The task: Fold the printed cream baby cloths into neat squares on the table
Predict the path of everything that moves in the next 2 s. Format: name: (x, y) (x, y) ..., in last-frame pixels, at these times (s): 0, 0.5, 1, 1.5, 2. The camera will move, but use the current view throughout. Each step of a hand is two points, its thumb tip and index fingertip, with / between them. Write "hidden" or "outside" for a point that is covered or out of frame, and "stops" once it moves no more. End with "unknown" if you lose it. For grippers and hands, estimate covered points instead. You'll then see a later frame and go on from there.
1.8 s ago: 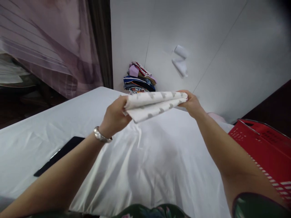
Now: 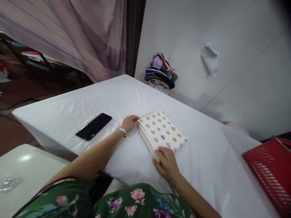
left hand: (140, 121)/(140, 120) (141, 120)/(140, 120) (140, 125)/(144, 123) (156, 125)/(157, 120) (152, 119)/(150, 115)
right hand: (157, 161)/(155, 151) (157, 161)/(154, 153) (155, 155)/(154, 147) (153, 155)/(152, 151) (171, 155)/(170, 150)

